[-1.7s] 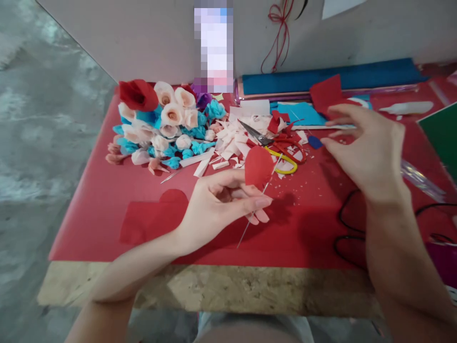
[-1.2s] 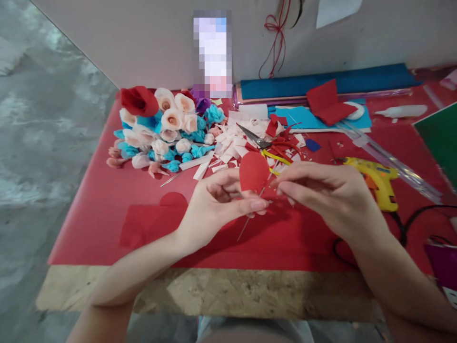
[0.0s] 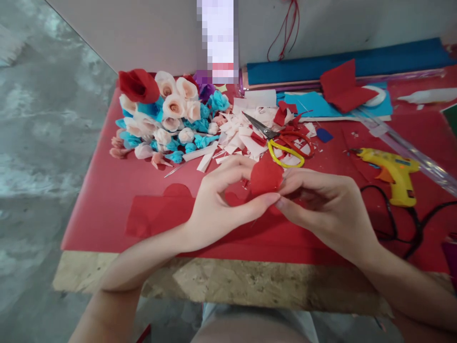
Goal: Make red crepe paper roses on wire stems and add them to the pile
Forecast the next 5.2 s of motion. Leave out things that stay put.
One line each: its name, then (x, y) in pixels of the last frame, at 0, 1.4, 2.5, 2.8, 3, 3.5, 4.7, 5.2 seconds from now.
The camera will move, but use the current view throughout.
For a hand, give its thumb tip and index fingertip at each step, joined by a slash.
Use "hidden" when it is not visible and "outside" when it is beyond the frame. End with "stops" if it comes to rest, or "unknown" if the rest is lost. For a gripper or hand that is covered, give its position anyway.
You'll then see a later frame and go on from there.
red crepe paper petal on a wire stem: (266, 178) (270, 179) (271, 180) (268, 179) (266, 177) (219, 134) (258, 167) (261, 168)
left hand: (278, 197)/(275, 192) (262, 191)/(271, 199) (268, 193)/(276, 195) (269, 195)/(273, 197) (270, 191)/(272, 194) (232, 145)/(231, 145) (268, 178)/(273, 179) (265, 184)/(275, 180)
right hand: (274, 200)/(283, 208) (270, 203)/(274, 209) (268, 200)/(275, 204) (269, 201)/(277, 204) (268, 199)/(274, 201) (321, 145)/(314, 126) (273, 182)/(268, 181) (276, 180)/(272, 186)

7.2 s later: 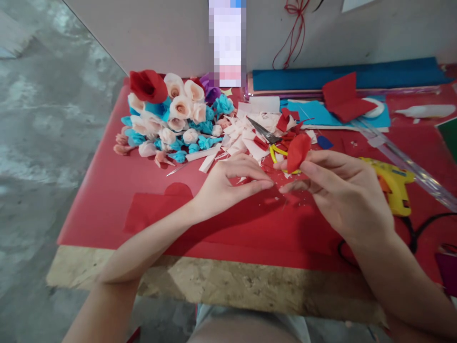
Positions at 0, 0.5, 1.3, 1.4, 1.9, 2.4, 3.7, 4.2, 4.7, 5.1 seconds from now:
red crepe paper petal on a wire stem: (298, 153) (326, 142) (390, 120) (404, 118) (397, 118) (368, 134) (306, 157) (305, 157) (298, 140) (305, 153)
left hand: (272, 186)/(275, 189) (267, 179)/(268, 182) (265, 133)/(262, 138) (271, 124)/(268, 132) (273, 115)/(285, 104) (281, 124)/(281, 125) (318, 168)/(323, 167) (313, 166)/(321, 165) (304, 153)/(311, 154) (313, 164)/(323, 165)
right hand: (303, 165)/(303, 165) (329, 152)/(328, 149) (400, 136)/(406, 126) (409, 136)/(417, 127) (405, 134)/(417, 124) (376, 155)/(378, 149) (315, 173)/(323, 176) (313, 170)/(317, 172) (317, 173)/(311, 170) (315, 172)/(317, 173)

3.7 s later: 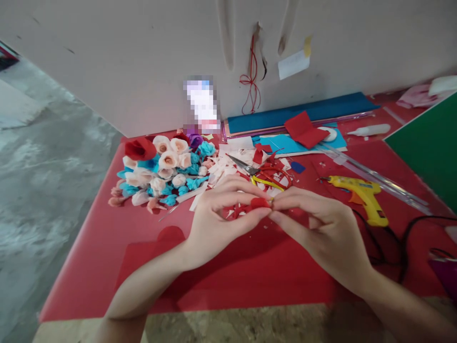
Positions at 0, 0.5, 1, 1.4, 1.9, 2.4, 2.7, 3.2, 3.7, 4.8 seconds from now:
red crepe paper petal on a wire stem: (260, 203) (260, 202) (250, 192) (258, 200) (261, 200) (268, 201) (268, 203) (266, 207) (262, 202) (276, 224)
left hand: (270, 212)/(271, 211) (266, 209)/(269, 210) (257, 201)/(260, 203) (266, 208)/(270, 211) (265, 209)/(268, 211) (260, 211)/(278, 207) (261, 213)/(281, 210) (267, 214)/(274, 214) (263, 210)/(267, 212) (274, 233)/(278, 233)
right hand: (271, 214)/(273, 218) (271, 210)/(270, 214) (273, 213)/(266, 212) (271, 213)/(268, 216) (268, 214)/(271, 221) (274, 213)/(278, 220) (273, 212)/(278, 221) (270, 216)/(275, 221) (268, 217)/(268, 218) (279, 227)/(280, 226)

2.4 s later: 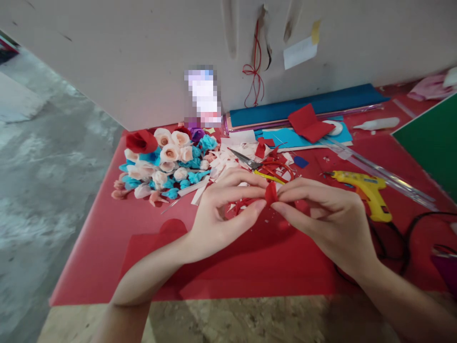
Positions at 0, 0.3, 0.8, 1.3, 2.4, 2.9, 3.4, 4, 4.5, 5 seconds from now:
red crepe paper petal on a wire stem: (271, 193) (271, 195) (269, 199) (264, 194) (279, 216) (283, 228) (283, 201) (281, 210) (279, 205) (279, 202)
left hand: (262, 203)/(282, 198) (263, 206)/(284, 202) (270, 206)/(277, 206) (265, 202)/(270, 205) (276, 225)/(281, 225) (276, 231)/(287, 237) (276, 216)/(290, 204) (272, 220)/(287, 213) (261, 209)/(285, 209) (259, 205)/(285, 202)
right hand: (277, 206)/(281, 212) (275, 205)/(281, 213) (272, 209)/(277, 213) (270, 209)/(271, 211) (282, 219)/(283, 218) (287, 228)/(290, 232) (293, 207)/(298, 204) (288, 213)/(292, 212) (287, 208)/(294, 206) (287, 209)/(290, 202)

